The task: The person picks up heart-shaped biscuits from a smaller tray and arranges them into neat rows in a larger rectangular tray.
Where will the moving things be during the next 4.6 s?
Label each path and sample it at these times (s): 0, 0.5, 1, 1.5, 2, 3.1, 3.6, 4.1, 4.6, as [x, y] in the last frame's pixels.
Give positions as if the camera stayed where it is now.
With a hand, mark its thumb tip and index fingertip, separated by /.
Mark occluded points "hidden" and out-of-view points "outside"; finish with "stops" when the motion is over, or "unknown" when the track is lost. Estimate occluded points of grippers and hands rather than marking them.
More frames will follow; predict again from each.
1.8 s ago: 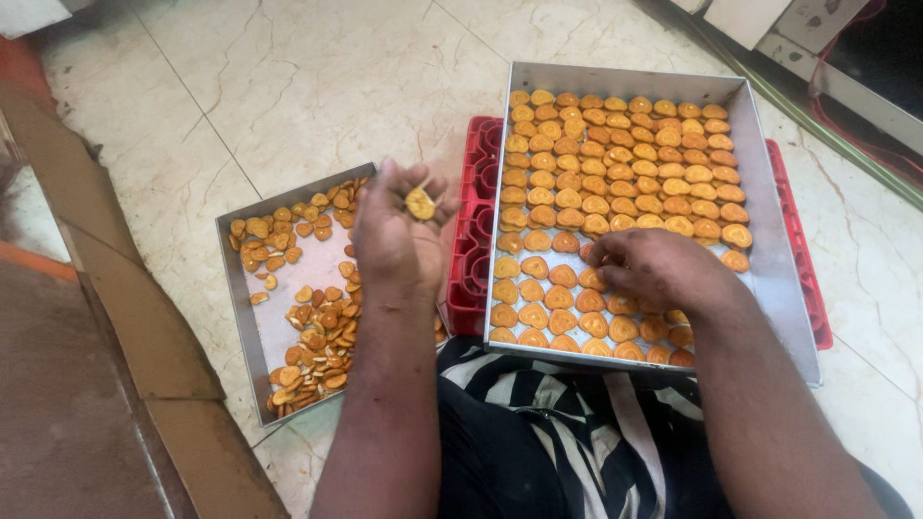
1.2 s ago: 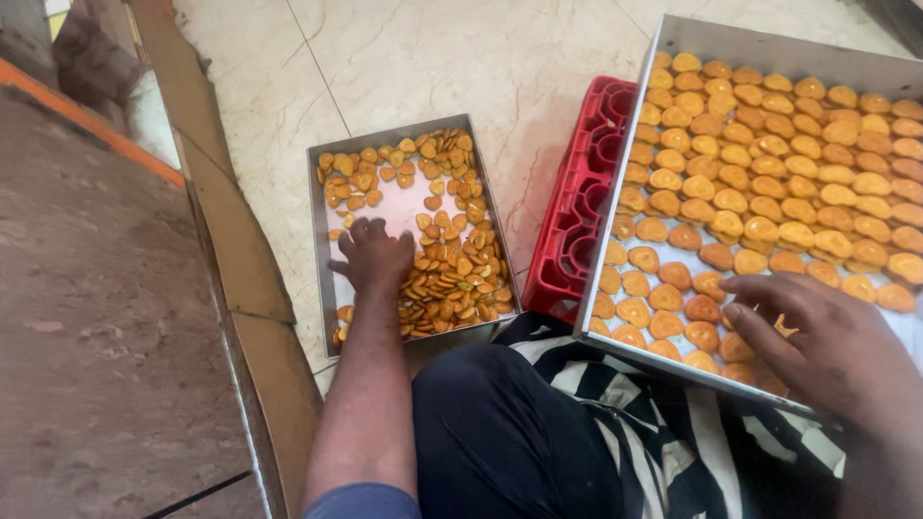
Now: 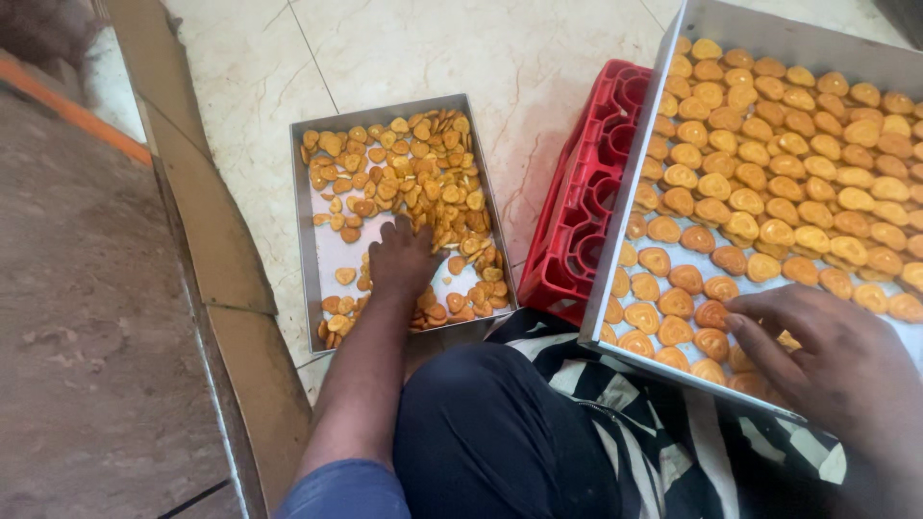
handful of heart-shaped biscuits: hidden [395, 229] [407, 195] [772, 212] [726, 186] [707, 196] [841, 276] [790, 230] [787, 234]
heart-shaped biscuit: hidden hidden hidden hidden hidden hidden [878, 266] [828, 277] [789, 285]
left hand: [444, 255]/[421, 227] [400, 202]/[392, 198] [410, 160]/[378, 161] [771, 146]/[774, 146] [717, 129]/[728, 120] [687, 132]/[703, 137] [902, 218]/[863, 228] [827, 148]/[803, 161] [821, 148]/[805, 164]
right hand: [726, 323]/[742, 312] [732, 320]/[740, 311] [753, 331]/[745, 311] [840, 308]/[868, 270] [915, 294]/[912, 289] outside [896, 285]/[887, 246] [850, 278]/[838, 258] [806, 284]/[801, 266]

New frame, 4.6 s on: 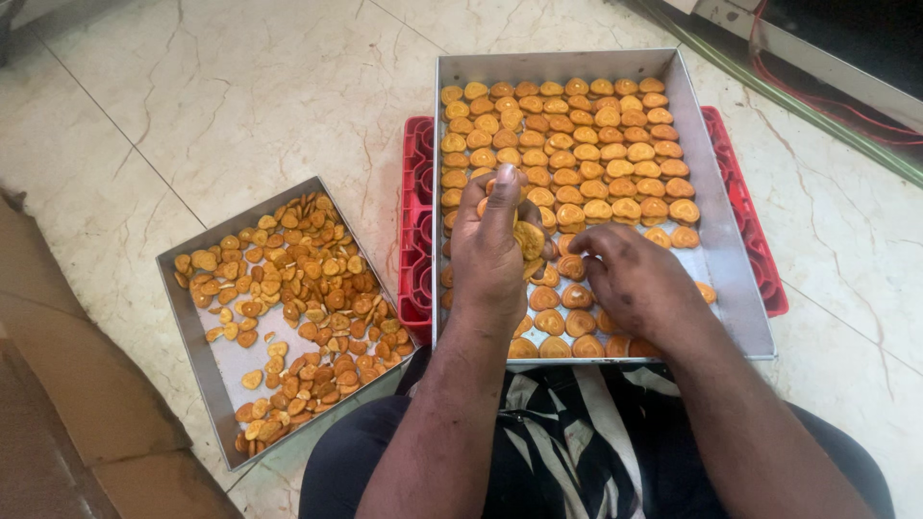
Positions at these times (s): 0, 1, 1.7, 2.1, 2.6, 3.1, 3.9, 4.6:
handful of heart-shaped biscuits: [524, 236] [521, 233] [577, 260] [541, 249] [532, 245] [535, 244] [540, 247] [541, 231]
heart-shaped biscuit: hidden hidden [607, 242] [632, 215] [610, 265] [603, 269] [614, 270] [628, 271]
left hand: [504, 172]/[520, 180] [492, 169]/[512, 177] [596, 216]/[600, 225] [537, 183]/[550, 196] [520, 177]/[538, 191] [518, 176]/[540, 193] [495, 183]/[544, 202] [565, 196]/[568, 217]
right hand: [584, 262]/[579, 249] [586, 283]/[575, 272] [592, 253]/[598, 223] [628, 225]/[625, 207] [607, 269]/[610, 256] [608, 279]/[607, 268] [583, 271]/[593, 250] [701, 216]/[686, 206]

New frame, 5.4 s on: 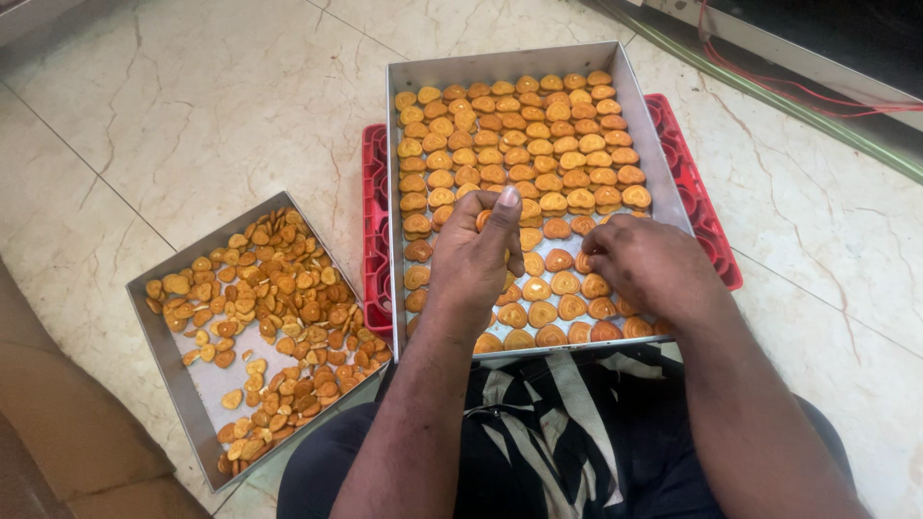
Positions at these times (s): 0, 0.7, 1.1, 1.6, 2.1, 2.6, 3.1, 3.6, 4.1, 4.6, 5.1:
handful of heart-shaped biscuits: [493, 231] [532, 279] [520, 261] [504, 255] [503, 253] [477, 248] [513, 263] stops
heart-shaped biscuit: hidden hidden [671, 190] [618, 258] [616, 258] [619, 257] [623, 255] stops
heart-shaped biscuit: hidden hidden hidden hidden hidden hidden [596, 222] [661, 249] [657, 250] [655, 253] hidden
left hand: [512, 194]/[515, 212] [519, 221]/[555, 217] [527, 198]/[532, 223] [513, 194]/[517, 219] [508, 191]/[512, 217] [412, 187]/[468, 201] [499, 199]/[507, 222] [508, 198]/[514, 219] [505, 200]/[516, 218] [504, 199]/[514, 221] [474, 197]/[511, 216]
right hand: [590, 263]/[590, 254] [539, 270]/[538, 237] [679, 205]/[688, 180] [619, 262]/[620, 244] [626, 259]/[615, 244] [559, 276]/[561, 239] [600, 240]/[612, 224] [666, 245]/[666, 231] [666, 249]/[656, 241] [659, 256]/[660, 241] [612, 247]/[620, 214]

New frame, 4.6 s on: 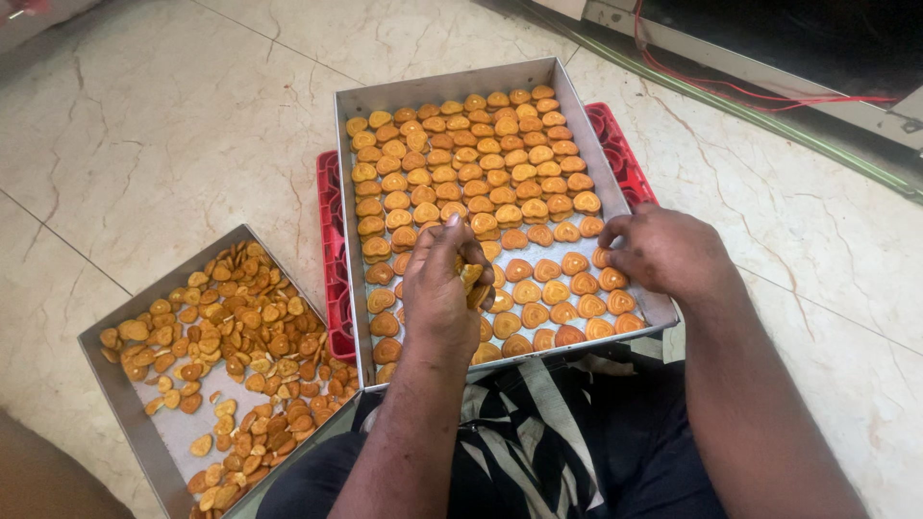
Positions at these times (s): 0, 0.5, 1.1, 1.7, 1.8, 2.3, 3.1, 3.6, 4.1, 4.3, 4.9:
handful of heart-shaped biscuits: [472, 280] [470, 279] [477, 271] [479, 285] [479, 286] [478, 289] [469, 282] [473, 269] [485, 284] [490, 290] [464, 286]
heart-shaped biscuit: hidden hidden [512, 276] [548, 238] [548, 242] [550, 251] [545, 255] hidden hidden hidden hidden
heart-shaped biscuit: hidden hidden hidden hidden hidden hidden hidden hidden hidden [494, 282] [553, 253]
left hand: [450, 219]/[463, 239] [422, 219]/[461, 234] [447, 215]/[487, 237] [458, 220]/[466, 239] [459, 219]/[465, 239] [460, 220]/[466, 239] [439, 221]/[463, 239] [431, 222]/[477, 229] [464, 223]/[491, 243] [447, 221]/[487, 242] [419, 220]/[456, 236]
right hand: [609, 260]/[609, 245] [559, 257]/[564, 224] [510, 288]/[512, 260] [556, 245]/[563, 235] [555, 247]/[563, 237] [560, 249]/[553, 239] [553, 257]/[551, 252] [489, 304]/[486, 266] [496, 320]/[507, 289] [504, 292]/[502, 275] [535, 258]/[541, 247]

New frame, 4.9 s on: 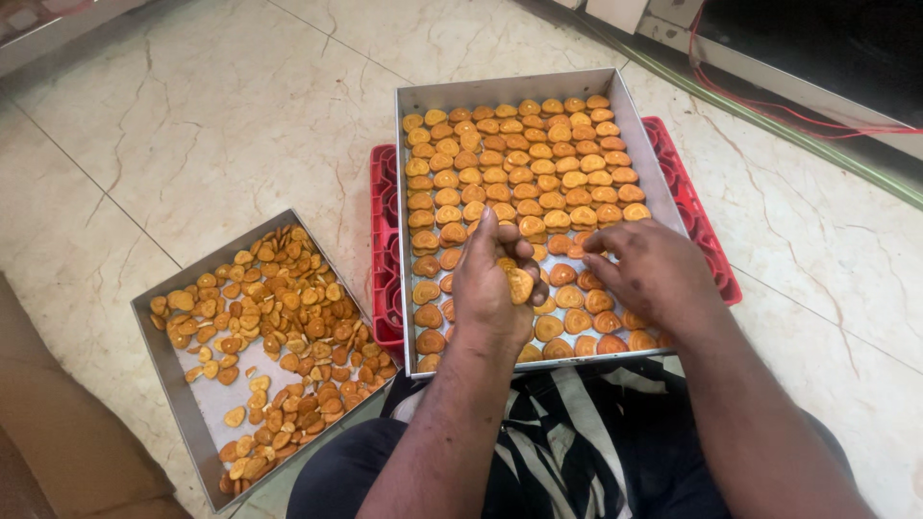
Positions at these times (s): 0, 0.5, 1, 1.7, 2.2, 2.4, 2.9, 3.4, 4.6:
handful of heart-shaped biscuits: [516, 281] [517, 279] [517, 279] [518, 272] [451, 281] [410, 265] hidden hidden hidden
heart-shaped biscuit: hidden hidden hidden [530, 287] [568, 278] [547, 283] [531, 299] [509, 314] [489, 335]
left hand: [480, 213]/[513, 232] [488, 213]/[511, 231] [488, 213]/[511, 230] [487, 216]/[510, 225] [434, 225]/[441, 236] [390, 217]/[398, 226] [365, 219]/[371, 227] [371, 218]/[377, 223] [275, 269]/[272, 268]
right hand: [587, 261]/[593, 251] [587, 268]/[589, 261] [588, 281]/[586, 266] [533, 317]/[529, 276] [582, 269]/[577, 271] [549, 295]/[548, 283] [529, 313]/[519, 289] [520, 326]/[506, 307] [484, 351]/[484, 324]

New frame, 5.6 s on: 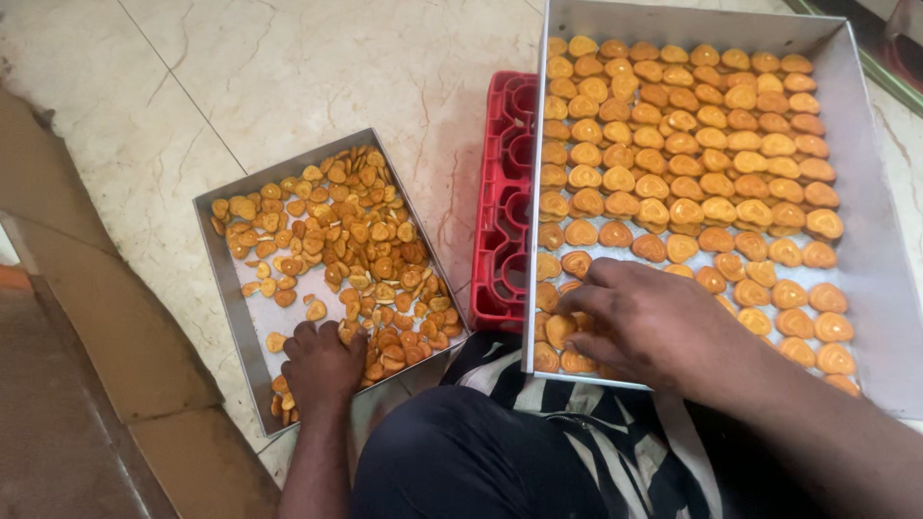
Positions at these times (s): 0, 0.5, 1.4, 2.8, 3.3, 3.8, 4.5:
second handful of heart-shaped biscuits: hidden hidden hidden [629, 249] [641, 287] [617, 270] [647, 291]
pale biscuit piece: hidden hidden hidden [697, 289] [695, 281] [694, 162] hidden
left hand: [363, 335]/[334, 330] [362, 334]/[331, 329] [380, 278]/[343, 245] [651, 223]/[632, 197] [684, 280]/[672, 266] [667, 252]/[645, 249] [712, 278]/[669, 264]
right hand: [565, 345]/[557, 306] [554, 346]/[557, 325] [595, 349]/[599, 332] [716, 336]/[711, 274] [711, 296]/[701, 275] [717, 169]/[708, 143] [687, 311]/[672, 272]

